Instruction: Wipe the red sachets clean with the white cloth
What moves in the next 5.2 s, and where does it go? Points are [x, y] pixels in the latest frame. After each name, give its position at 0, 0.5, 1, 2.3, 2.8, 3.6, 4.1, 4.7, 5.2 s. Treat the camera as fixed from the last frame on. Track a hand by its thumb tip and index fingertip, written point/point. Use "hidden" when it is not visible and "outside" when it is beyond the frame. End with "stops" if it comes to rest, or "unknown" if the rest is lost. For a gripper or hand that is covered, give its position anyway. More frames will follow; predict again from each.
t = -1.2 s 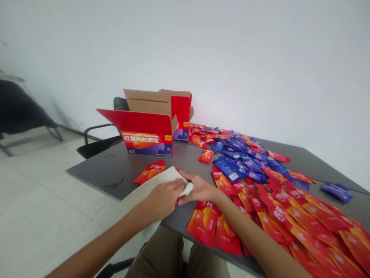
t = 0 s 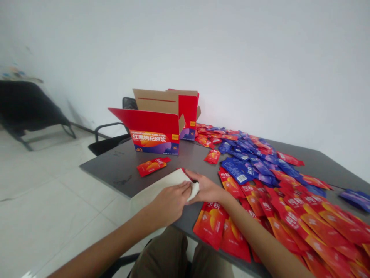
white cloth: [160, 191] [153, 185] [159, 194] [145, 192] [144, 193] [147, 190] [153, 188] [156, 188] [159, 189]
red sachet: [187, 178] [186, 187] [186, 178] [183, 184] [179, 172] [181, 192] [181, 190] [182, 195] [184, 180]
left hand: [182, 196]/[193, 185] [177, 188]/[186, 179] [180, 196]/[191, 184] [157, 206]/[166, 192] [156, 207]/[167, 190] [163, 192]/[173, 179] [172, 199]/[186, 187] [178, 200]/[190, 189] [177, 202]/[190, 190]
right hand: [185, 206]/[182, 170] [185, 203]/[183, 170] [186, 206]/[182, 170] [183, 197]/[187, 168] [187, 185]/[184, 167] [196, 191]/[197, 171] [185, 211]/[177, 177] [185, 211]/[178, 172] [186, 211]/[175, 173]

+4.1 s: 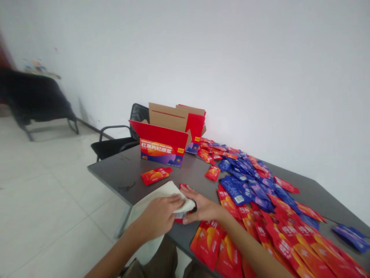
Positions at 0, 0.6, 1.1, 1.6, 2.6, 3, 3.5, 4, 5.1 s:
red sachet: [182, 205] [182, 210] [186, 194] [183, 209] [181, 207] [181, 207] [186, 195] [181, 205] [181, 206]

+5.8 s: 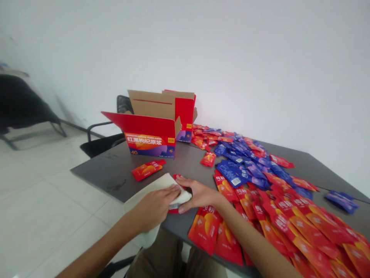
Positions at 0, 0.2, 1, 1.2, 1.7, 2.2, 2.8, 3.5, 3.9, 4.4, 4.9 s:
red sachet: [176, 198] [176, 198] [179, 186] [175, 198] [180, 185] [175, 197] [177, 196] [175, 198] [178, 192] [179, 191] [174, 198]
left hand: [166, 201]/[181, 190] [166, 194]/[179, 184] [169, 205]/[184, 193] [167, 197]/[180, 187] [169, 206]/[184, 194] [168, 201]/[183, 191] [167, 203]/[183, 191] [167, 201]/[182, 190] [169, 203]/[183, 192] [168, 205]/[183, 193] [167, 198]/[180, 188]

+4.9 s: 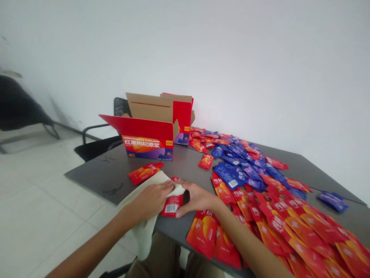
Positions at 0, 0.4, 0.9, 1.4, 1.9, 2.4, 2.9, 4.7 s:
white cloth: [145, 193] [147, 194] [152, 196] [145, 191] [150, 195] [149, 195] [145, 191] [131, 201]
red sachet: [173, 201] [173, 202] [178, 195] [173, 199] [177, 196] [175, 199] [172, 200] [234, 205]
left hand: [165, 201]/[178, 191] [167, 205]/[181, 193] [167, 209]/[183, 196] [165, 199]/[177, 188] [167, 206]/[181, 195] [166, 207]/[181, 195] [164, 199]/[177, 189] [150, 205]/[157, 192]
right hand: [179, 221]/[168, 187] [180, 222]/[169, 184] [181, 226]/[168, 185] [179, 223]/[168, 185] [180, 224]/[168, 185] [180, 225]/[169, 184] [179, 224]/[168, 186] [227, 187]/[225, 187]

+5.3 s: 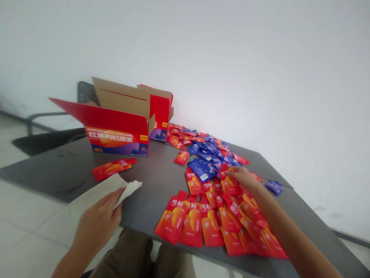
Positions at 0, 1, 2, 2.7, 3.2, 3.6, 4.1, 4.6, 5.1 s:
white cloth: [99, 196] [101, 195] [95, 197] [113, 190] [111, 188] [110, 188] [110, 190] [114, 181] [112, 182]
red sachet: [230, 182] [211, 180] stops
red sachet: [113, 169] [113, 169] [139, 177] [152, 184] [149, 185] [148, 184] [153, 176] [147, 185] [146, 187]
left hand: [120, 201]/[125, 189] [117, 205]/[129, 189] [113, 206]/[125, 189] [147, 193]/[160, 186] [143, 190]/[158, 184] [144, 190]/[158, 183] [140, 193]/[157, 184] [142, 186]/[157, 179] [141, 189]/[157, 180]
right hand: [226, 173]/[225, 171] [193, 159]/[193, 155] [149, 180]/[130, 176] [148, 198]/[148, 171] [147, 200]/[146, 170] [148, 201]/[147, 170] [149, 203]/[149, 170] [148, 202]/[146, 171] [149, 202]/[145, 171]

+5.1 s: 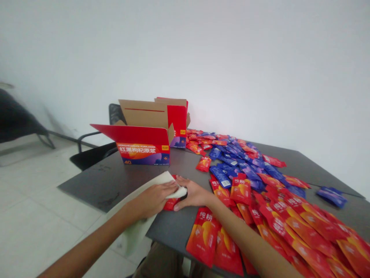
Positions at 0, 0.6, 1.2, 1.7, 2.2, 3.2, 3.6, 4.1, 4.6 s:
red sachet: [172, 197] [173, 194] [171, 197] [177, 185] [174, 194] [172, 197] [170, 198] [176, 185] [172, 196]
left hand: [168, 199]/[182, 190] [165, 201]/[181, 192] [165, 199]/[180, 189] [168, 206]/[183, 197] [167, 203]/[182, 194] [164, 197]/[180, 187] [164, 197]/[179, 187] [167, 206]/[182, 196] [165, 198]/[180, 187]

